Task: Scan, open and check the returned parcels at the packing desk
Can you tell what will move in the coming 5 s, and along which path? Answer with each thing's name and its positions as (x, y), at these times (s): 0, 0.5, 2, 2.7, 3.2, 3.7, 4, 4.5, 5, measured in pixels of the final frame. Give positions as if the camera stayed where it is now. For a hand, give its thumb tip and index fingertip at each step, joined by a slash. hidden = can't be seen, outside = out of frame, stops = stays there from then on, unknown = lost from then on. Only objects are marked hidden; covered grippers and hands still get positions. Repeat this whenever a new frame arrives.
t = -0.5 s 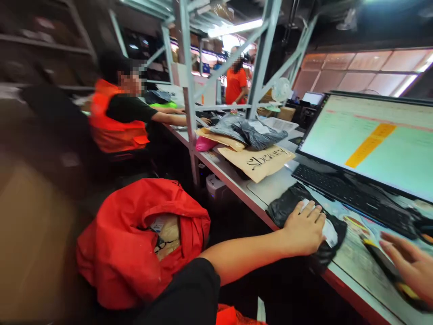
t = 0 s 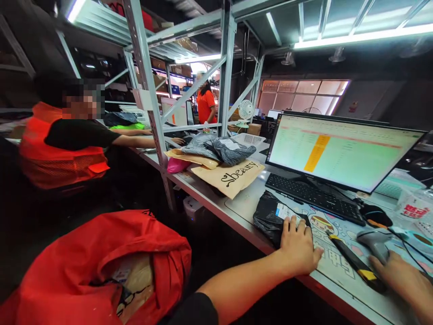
black plastic mailer: (279, 219) (282, 233) (284, 230) (281, 234) (281, 231) (290, 230) (295, 230) (290, 228) (279, 226)
grey barcode scanner: (376, 246) (375, 240) hidden (392, 255) stops
black and yellow utility knife: (355, 262) (355, 262) (355, 262) (355, 262) (355, 262) (349, 245) (341, 233) (349, 231) (371, 259)
left hand: (320, 245)/(309, 224) (308, 236)/(298, 217) (333, 304)/(327, 258) (275, 262)/(295, 231) (274, 252)/(294, 228) unknown
right hand: (372, 255)/(385, 249) (369, 245)/(378, 244) unknown

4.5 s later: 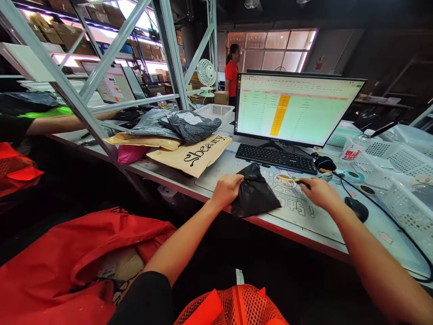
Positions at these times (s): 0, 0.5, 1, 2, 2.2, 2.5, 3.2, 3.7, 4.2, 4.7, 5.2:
black plastic mailer: (254, 191) (245, 192) (242, 198) (247, 198) hidden hidden hidden hidden hidden hidden hidden
cream and white Sbeauty bag: hidden hidden (244, 189) (264, 230) (298, 276) (256, 177) (252, 180) (247, 175) (240, 187) stops
black and yellow utility knife: (300, 182) (308, 201) stops
left hand: (242, 180)/(246, 179) (247, 173)/(246, 174) (225, 163)/(226, 166) (266, 237)/(272, 217) (272, 272)/(282, 255) (248, 166)/(243, 159) (236, 175)/(233, 163) (243, 171)/(238, 166) (269, 199)/(266, 183) (268, 209)/(266, 194) (270, 210)/(267, 195)
right hand: (295, 186)/(291, 182) (262, 186)/(260, 178) (260, 212)/(269, 220) (290, 220)/(276, 202) (310, 244)/(281, 222) unknown

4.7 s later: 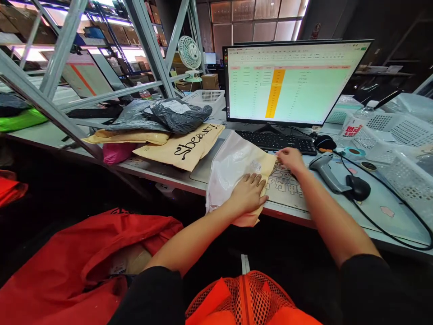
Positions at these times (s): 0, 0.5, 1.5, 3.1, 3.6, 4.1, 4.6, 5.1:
cream and white Sbeauty bag: (238, 176) (240, 175) (238, 176) (239, 177) (260, 198) (284, 241) hidden hidden
grey barcode scanner: (329, 173) (328, 164) (323, 156) (329, 170) stops
left hand: (268, 196)/(265, 180) (270, 197)/(266, 182) (247, 228)/(256, 200) (230, 197)/(220, 176) (233, 280)/(236, 227) (308, 304)/(292, 283) (300, 290)/(300, 264) (280, 274)/(278, 260)
right hand: (280, 151)/(281, 152) (318, 172)/(327, 170) (313, 156)/(319, 149) (297, 208)/(261, 184) (287, 240)/(285, 200) outside/(318, 302) unknown

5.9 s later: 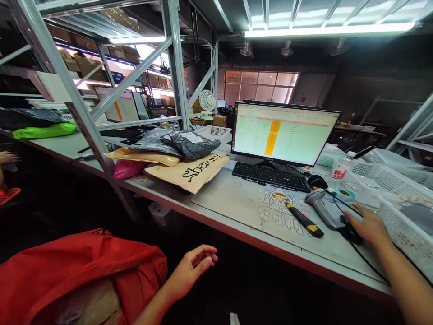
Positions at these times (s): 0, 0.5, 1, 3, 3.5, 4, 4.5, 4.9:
black computer mouse: (351, 228) (350, 223) (356, 221) hidden (352, 224) stops
left hand: (214, 255)/(218, 252) (241, 161)/(242, 161) (237, 166)/(238, 165) (240, 170)/(240, 172) stops
right hand: (345, 209)/(345, 202) (342, 219)/(351, 209) (343, 216)/(349, 210) unknown

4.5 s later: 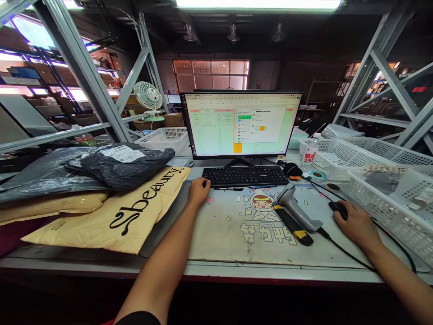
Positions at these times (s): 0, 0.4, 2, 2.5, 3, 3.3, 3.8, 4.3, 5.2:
dark grey plastic mailer: (126, 163) (126, 163) (131, 165) (163, 172) (249, 241) stops
grey barcode scanner: (298, 209) (298, 209) (298, 209) (297, 208) (301, 197) (287, 212) (313, 195) (306, 197) (316, 216)
black computer mouse: (339, 210) (340, 210) hidden (351, 224) stops
left hand: (208, 181)/(209, 184) (209, 181)/(210, 183) (144, 177)/(125, 155) (126, 184)/(136, 168) (266, 310)/(262, 266) (281, 303)/(278, 274) (270, 298)/(268, 277) (268, 293)/(270, 274) (265, 290)/(273, 262)

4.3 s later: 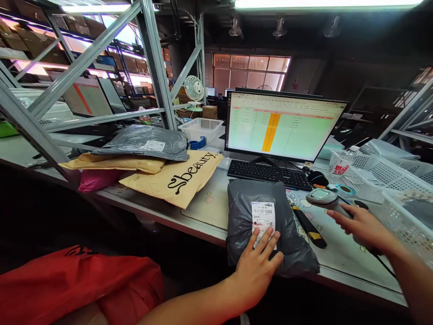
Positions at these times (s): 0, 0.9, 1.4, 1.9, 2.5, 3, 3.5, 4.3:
dark grey plastic mailer: (267, 226) (266, 224) (265, 223) (255, 202) (247, 196) (251, 218) (247, 222) (248, 235)
grey barcode scanner: (329, 201) (334, 220) stops
black and yellow utility knife: (309, 227) (309, 227) (309, 227) (310, 228) (251, 215) (303, 220) (316, 235) (316, 235)
left hand: (276, 268)/(281, 255) (274, 265)/(285, 246) (271, 263)/(283, 246) (230, 221)/(243, 207) (218, 185)/(222, 188) (217, 201)/(214, 191) (248, 202)/(247, 205) (212, 181)/(213, 178)
right hand: (328, 210)/(335, 218) (289, 185)/(289, 182) (288, 189)/(289, 185) (294, 200)/(294, 196) (253, 218)/(241, 206) (303, 223)/(300, 214) (248, 215)/(248, 205) (260, 247)/(259, 242)

